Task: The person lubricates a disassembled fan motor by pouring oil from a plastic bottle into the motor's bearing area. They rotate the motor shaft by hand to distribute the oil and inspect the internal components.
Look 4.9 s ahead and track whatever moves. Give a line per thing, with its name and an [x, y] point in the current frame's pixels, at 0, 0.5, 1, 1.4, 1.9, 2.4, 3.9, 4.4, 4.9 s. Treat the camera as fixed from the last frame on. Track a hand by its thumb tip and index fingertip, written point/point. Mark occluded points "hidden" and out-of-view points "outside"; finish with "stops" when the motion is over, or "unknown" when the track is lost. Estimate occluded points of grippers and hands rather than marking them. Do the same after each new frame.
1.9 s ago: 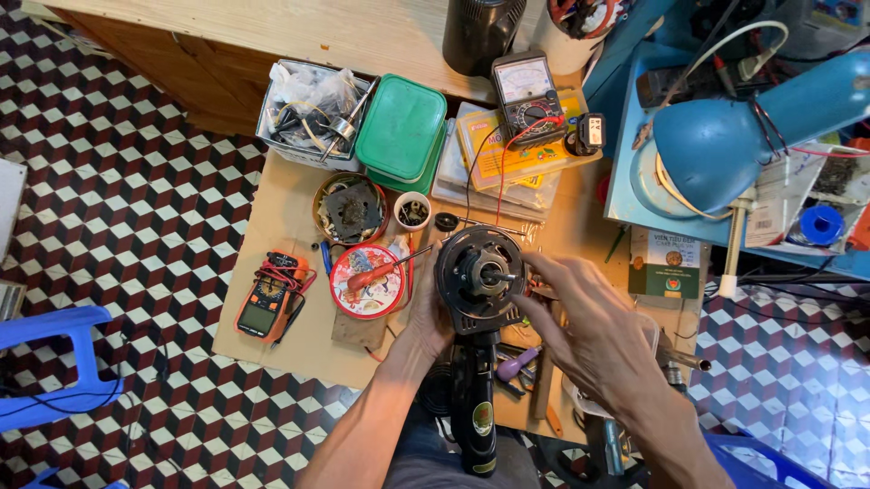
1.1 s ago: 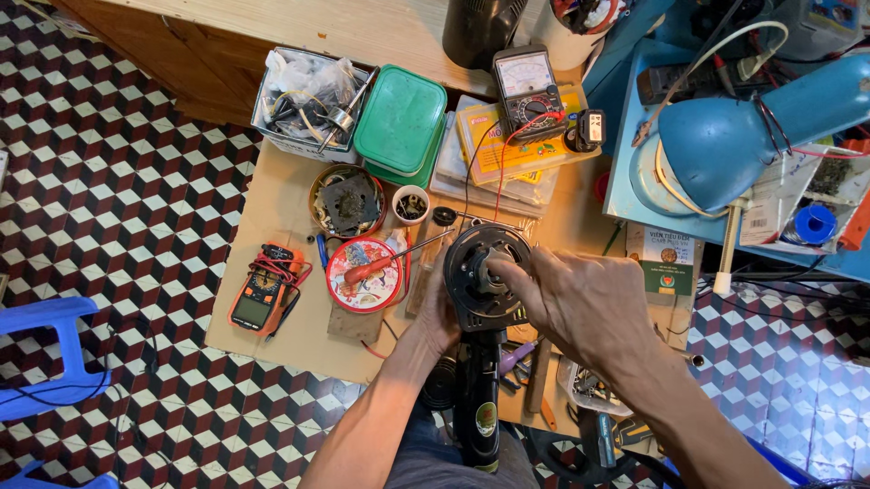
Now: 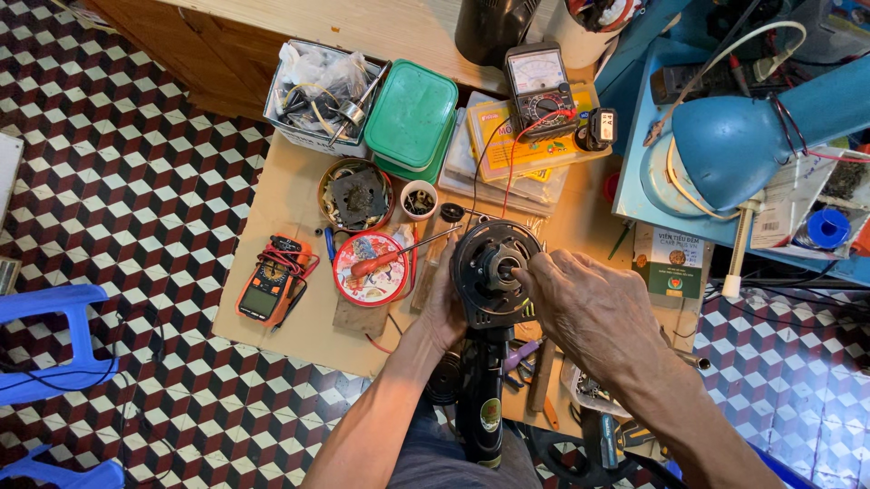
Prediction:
fan motor with black neck: [492, 312] [497, 315] [493, 322] [493, 320] [493, 324] [493, 323] [488, 247] [526, 225] [510, 227]
left hand: [450, 236]/[497, 242] [457, 235]/[504, 244] [449, 238]/[498, 252] [448, 240]/[496, 256] [448, 242]/[493, 253] [449, 240]/[491, 249] [496, 226]/[455, 196] [582, 255]/[548, 144] [562, 238]/[541, 143]
right hand: [520, 280]/[547, 286] [535, 289]/[557, 282] [528, 295]/[567, 293] [532, 293]/[566, 290] [533, 292]/[565, 299] [529, 292]/[563, 292] [441, 270]/[442, 268] [423, 260]/[421, 250] [409, 263]/[413, 248]

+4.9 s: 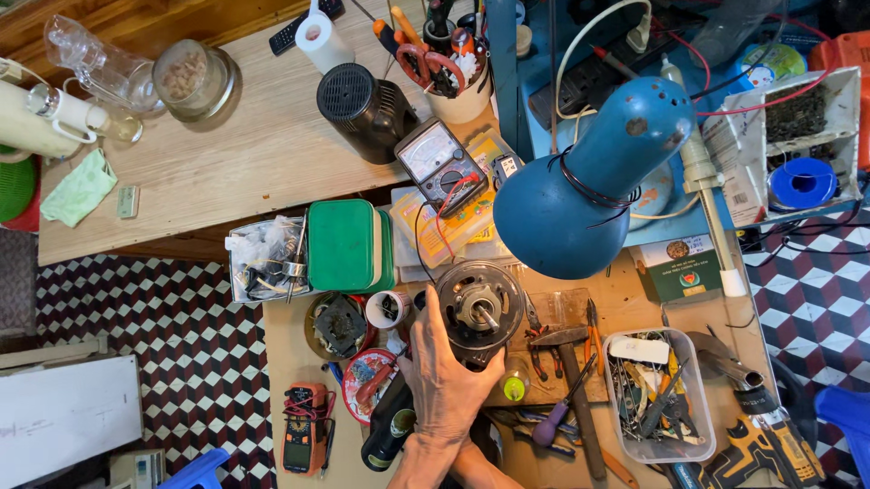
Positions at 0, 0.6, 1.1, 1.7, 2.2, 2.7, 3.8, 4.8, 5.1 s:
fan motor with black neck: [470, 340] [403, 365] [386, 384] [385, 407] [393, 408] [390, 421] [400, 403] [506, 377] [518, 377]
oil bottle with green cap: [514, 383] [514, 383] [514, 383] [523, 393] [490, 474] [467, 483] [483, 444] [610, 402] [606, 384]
left hand: [501, 353]/[423, 288] [442, 371]/[343, 314] [373, 378]/[355, 332] [351, 387]/[368, 365] [354, 370]/[364, 353] [345, 376]/[360, 360] [359, 361]/[370, 342] [473, 328]/[476, 314] [482, 331]/[478, 316]
right hand: [406, 404]/[412, 380] [368, 431]/[395, 371] [497, 458]/[501, 439] [510, 405]/[525, 369] outside/[494, 450] outside/[479, 457] [487, 480]/[497, 426] [611, 442]/[609, 384] [606, 416]/[607, 385]

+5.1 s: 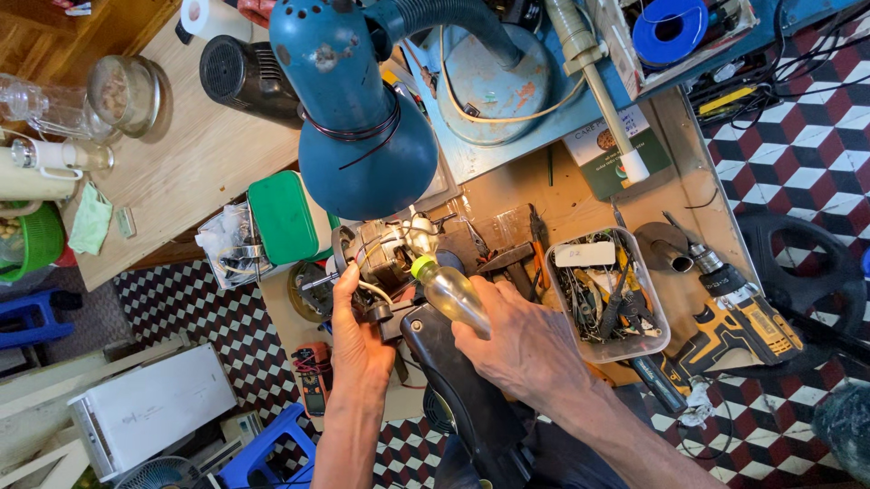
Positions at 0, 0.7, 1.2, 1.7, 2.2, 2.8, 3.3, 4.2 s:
fan motor with black neck: [408, 304] [398, 308] [386, 321] [400, 321] [398, 322] [399, 324] [398, 324] [388, 325]
oil bottle with green cap: [450, 293] [433, 284] [412, 291] [427, 289] [425, 291] [425, 294] [425, 294] [417, 294]
left hand: [351, 270]/[366, 256] [342, 280]/[361, 263] [331, 295]/[350, 276] [346, 293]/[364, 274] [343, 297]/[360, 278] [343, 298]/[361, 279] [342, 296]/[362, 278] [330, 303]/[345, 286]
right hand: [459, 323]/[474, 293] [443, 317]/[459, 296] [438, 328]/[438, 299] [448, 330]/[448, 276] [449, 333]/[448, 281] [447, 335]/[451, 295] [449, 340]/[450, 286] [439, 342]/[440, 287]

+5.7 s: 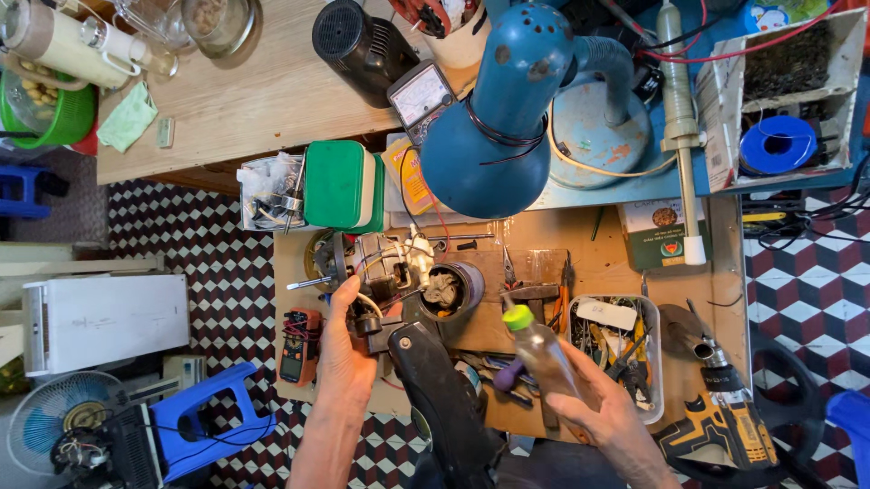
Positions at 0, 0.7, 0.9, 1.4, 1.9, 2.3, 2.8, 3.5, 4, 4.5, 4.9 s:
fan motor with black neck: [394, 319] [351, 340] [352, 333] [342, 337] [391, 324] [362, 367] [379, 368] [392, 370] [400, 378] [402, 382] [408, 379]
oil bottle with green cap: [546, 360] [492, 318] stops
left hand: [351, 284]/[360, 274] [313, 314]/[327, 298] [321, 311]/[332, 292] [335, 346]/[292, 300] [301, 373]/[239, 320] [282, 347]/[271, 303] [326, 333]/[299, 325] [335, 343]/[329, 330] [341, 358]/[336, 343] [350, 366]/[346, 349] [366, 358]/[354, 345]
right hand: [544, 393]/[549, 342] [487, 329]/[496, 293] [495, 345]/[520, 319] [362, 383]/[379, 337] [373, 377]/[403, 334] [391, 400]/[413, 353] [407, 411]/[424, 368] [417, 413]/[435, 370] [424, 415]/[442, 375] [421, 421]/[435, 379] [418, 415]/[439, 385]

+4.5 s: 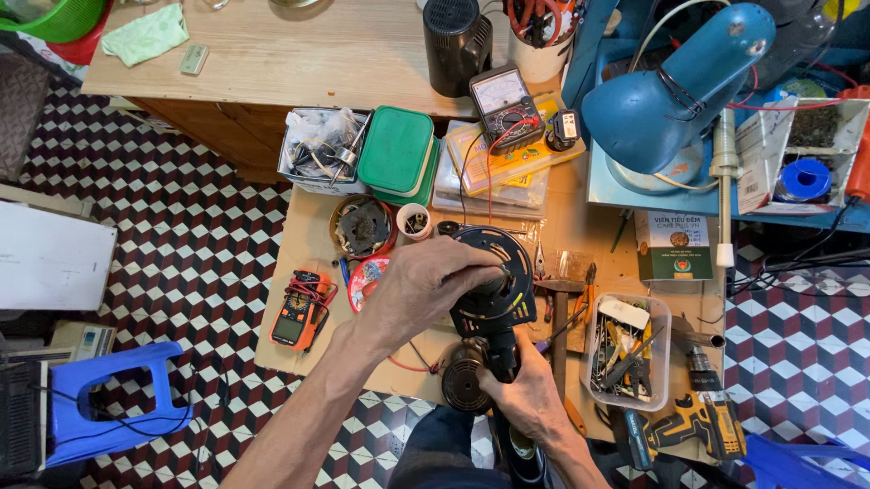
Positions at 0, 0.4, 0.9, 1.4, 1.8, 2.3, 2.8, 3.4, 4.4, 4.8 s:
fan motor with black neck: [496, 319] [494, 319] [483, 294] [477, 288] [496, 282] [491, 283] [485, 290] [482, 296] [496, 296] [496, 296]
black vented motor cover: [466, 379] [466, 379] [466, 379] [466, 379] [466, 379] [466, 379] [466, 379] [466, 396] [432, 361] [432, 361]
black power cord with plug: hidden hidden hidden hidden hidden hidden hidden hidden [478, 450] [509, 487]
left hand: [495, 277]/[496, 261] [491, 281]/[481, 268] [464, 236]/[468, 223] [462, 214]/[437, 224] [501, 215]/[485, 211] [479, 209]/[477, 205] [417, 280]/[420, 279] [454, 432]/[430, 358] [409, 426]/[387, 394] outside
right hand: [479, 372]/[491, 338] [472, 369]/[491, 345] [464, 332]/[489, 312] [470, 333]/[494, 304] [469, 326]/[501, 302] [472, 331]/[503, 304] [477, 354]/[499, 333] [519, 402]/[505, 392] [466, 454]/[464, 458] outside

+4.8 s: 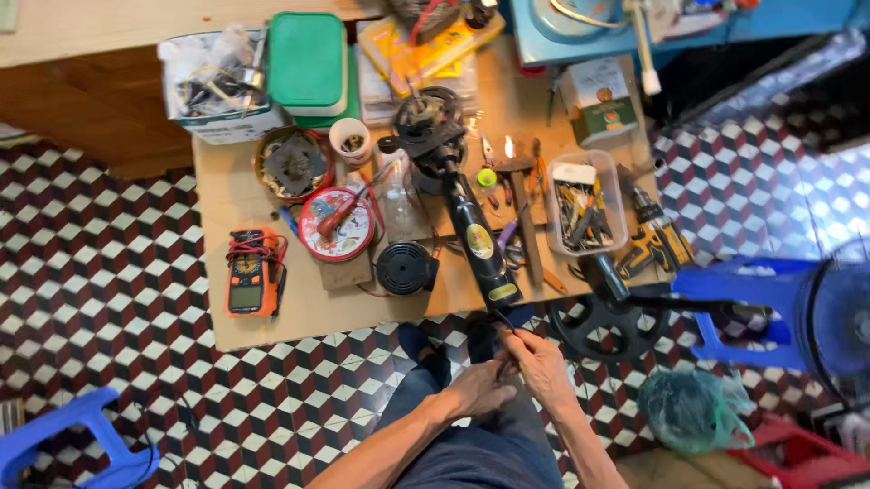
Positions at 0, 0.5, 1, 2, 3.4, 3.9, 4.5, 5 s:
black power cord with plug: [510, 333] [517, 367] [626, 444] [712, 453] [836, 340] [729, 197] outside outside
left hand: [508, 381]/[502, 376] [525, 349]/[543, 363] [487, 342]/[465, 326] [648, 443]/[653, 432] [553, 404]/[540, 386] [798, 150]/[777, 136] outside outside
right hand: [504, 334]/[494, 339] [604, 376]/[566, 385] outside/[811, 476] [834, 475]/[805, 446] outside [711, 227]/[662, 231] outside outside

